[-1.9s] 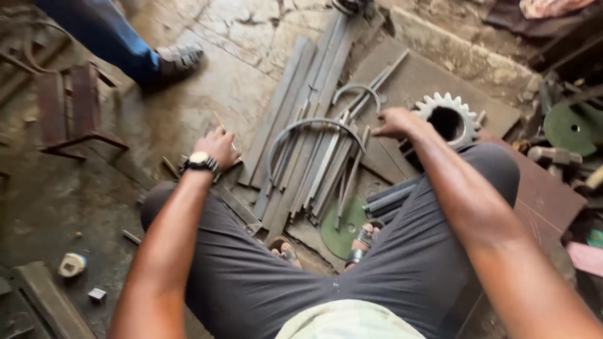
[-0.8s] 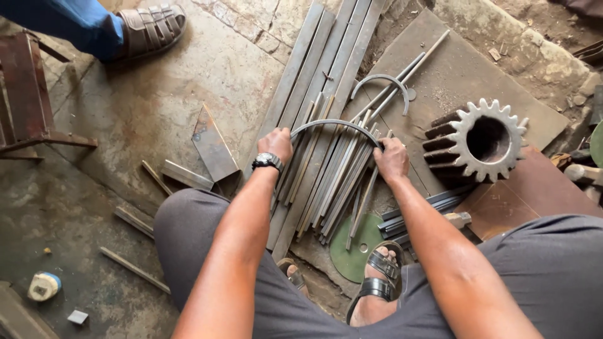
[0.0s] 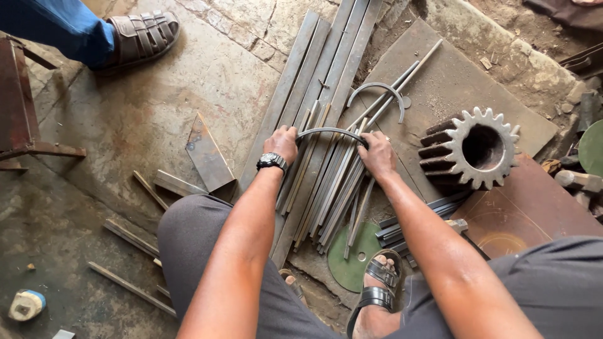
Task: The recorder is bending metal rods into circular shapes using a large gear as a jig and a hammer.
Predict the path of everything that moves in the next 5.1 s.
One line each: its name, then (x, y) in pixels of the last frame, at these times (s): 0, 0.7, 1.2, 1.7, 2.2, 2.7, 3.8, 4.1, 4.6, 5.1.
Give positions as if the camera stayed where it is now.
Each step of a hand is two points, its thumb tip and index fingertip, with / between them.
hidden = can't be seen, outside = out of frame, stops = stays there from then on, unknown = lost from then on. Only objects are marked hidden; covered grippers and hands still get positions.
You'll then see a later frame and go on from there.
large curved metal rod: (325, 130) (323, 132) (323, 129) (319, 132) (341, 143) (349, 169) (353, 203) stops
left hand: (291, 141)/(294, 136) (296, 137)/(298, 138) (298, 135)/(301, 135) (294, 138)/(297, 138) (294, 150)/(296, 143) (283, 175)/(284, 171) (282, 177)/(248, 154) (219, 179)/(196, 151) (222, 175)/(208, 154) (231, 183)/(213, 160)
right hand: (361, 147)/(364, 136) (356, 146)/(360, 136) (347, 142)/(347, 131) (341, 136)/(341, 130) (350, 123)/(355, 97) unknown

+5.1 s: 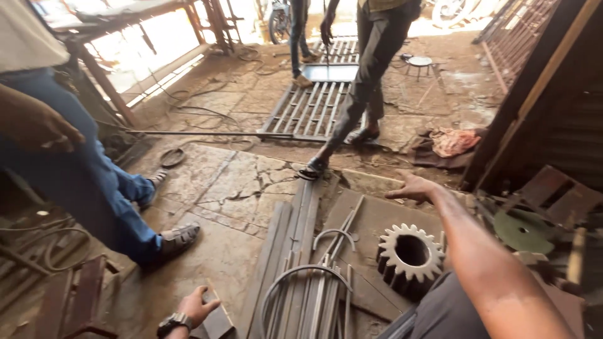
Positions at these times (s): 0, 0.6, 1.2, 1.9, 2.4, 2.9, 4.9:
left hand: (219, 302)/(206, 287) (225, 290)/(204, 283) (174, 269)/(181, 260) (147, 268)/(163, 265) (207, 283)/(197, 279) (219, 318)/(209, 310) (211, 327)/(202, 320)
right hand: (388, 197)/(399, 169) (383, 194)/(401, 165) (420, 130)/(420, 129) (407, 138)/(398, 143) (377, 183)/(380, 182) (381, 204)/(385, 193) (483, 74)/(469, 81)

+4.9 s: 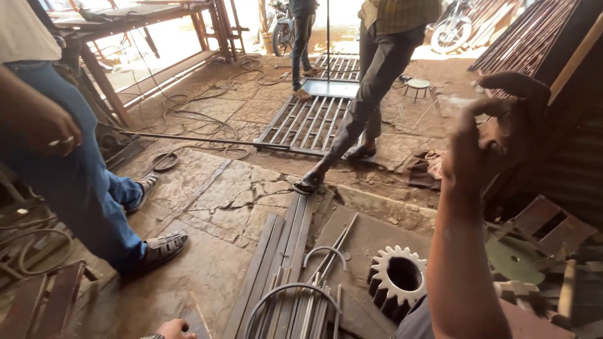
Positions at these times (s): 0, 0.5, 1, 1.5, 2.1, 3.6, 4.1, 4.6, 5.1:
large curved metal rod: (292, 285) (292, 285) (292, 285) (292, 285) (292, 285) (292, 285) (292, 285) (292, 285) (274, 248)
right hand: (484, 101)/(471, 107) (471, 120)/(426, 131) (556, 211)/(503, 110) (537, 176)/(543, 79) (460, 131)/(471, 65) outside unknown

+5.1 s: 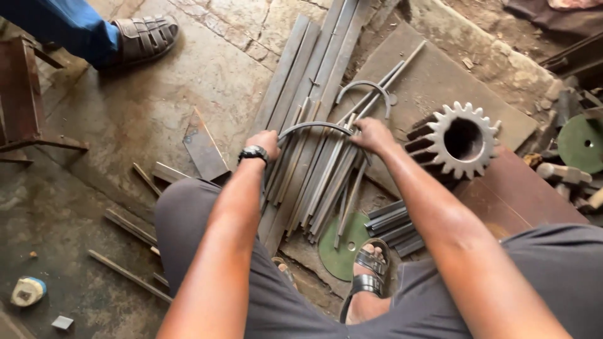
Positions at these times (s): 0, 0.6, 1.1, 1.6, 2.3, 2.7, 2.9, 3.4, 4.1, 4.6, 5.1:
large curved metal rod: (309, 124) (301, 115) (299, 112) (298, 111) (324, 113) (343, 110) (344, 111) (356, 111) (327, 117) (325, 121) (326, 123)
wooden-handled hammer: (454, 232) (454, 232) (454, 232) (454, 232) (454, 232) (454, 232) (454, 232) (454, 232) (452, 217) stops
left hand: (276, 150)/(273, 141) (279, 139)/(279, 136) (284, 139)/(283, 134) (291, 133)/(294, 131) (325, 128)/(329, 126) (337, 125)/(339, 124) (336, 124)/(338, 123) (324, 120)/(328, 118) (278, 152)/(275, 150) (280, 152)/(275, 154) (280, 153)/(274, 155)
right hand: (349, 138)/(352, 124) (340, 133)/(341, 126) (331, 131)/(330, 122) (324, 132)/(324, 127) (358, 142)/(359, 129) (500, 100)/(498, 78) (514, 158)/(509, 137) (466, 249)/(472, 238) (445, 227)/(452, 234) (450, 224)/(459, 238) (450, 222)/(459, 236)

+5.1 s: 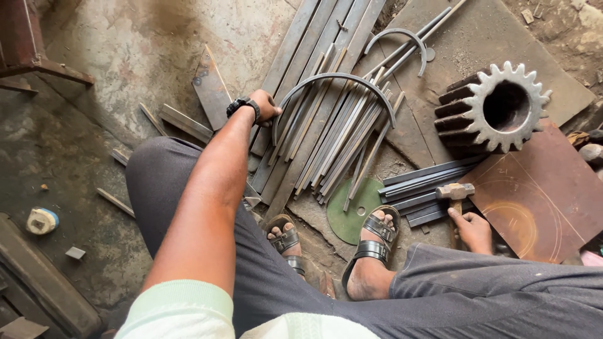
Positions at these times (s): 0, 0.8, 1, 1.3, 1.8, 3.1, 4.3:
large curved metal rod: (327, 75) (344, 78) (341, 78) (338, 68) (326, 63) (516, 108) (526, 107)
wooden-handled hammer: (457, 205) (455, 202) (455, 202) (455, 202) (455, 202) (455, 202) outside
left hand: (282, 110)/(275, 112) (300, 91)/(302, 82) (300, 84)/(305, 79) (300, 76)/(303, 72) (268, 103)/(268, 101) (578, 74)/(556, 78) (542, 56)/(513, 74)
right hand: (451, 210)/(457, 225) (434, 181)/(440, 181) (399, 153)/(410, 136) (386, 114)/(393, 101) (384, 109)/(390, 97) (594, 168)/outside outside

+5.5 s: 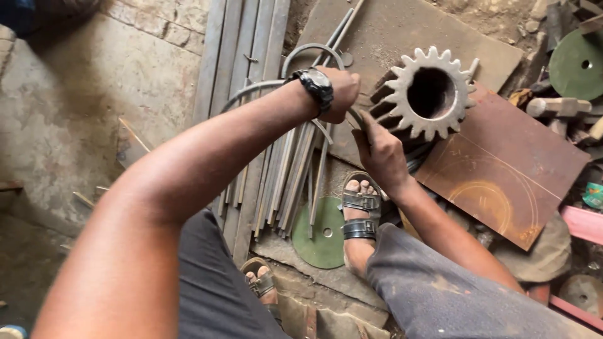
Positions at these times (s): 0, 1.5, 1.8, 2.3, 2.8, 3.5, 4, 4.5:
large curved metal rod: (354, 113) (253, 117) (252, 115) (258, 114) (276, 111) (266, 116) (263, 119) (253, 117)
left hand: (339, 103)/(340, 88) (229, 132)/(230, 125) (228, 131)/(230, 125) (230, 130)/(233, 124) (250, 117)/(255, 113) (235, 130)/(237, 125) (237, 133)/(238, 130) (220, 174)/(213, 169)
right hand: (353, 133)/(362, 109) (319, 147)/(321, 134) (320, 147)/(320, 130) (323, 144)/(323, 130) (324, 140)/(328, 130) (321, 134)/(325, 128) (321, 135)/(326, 129) (323, 144)/(327, 132)

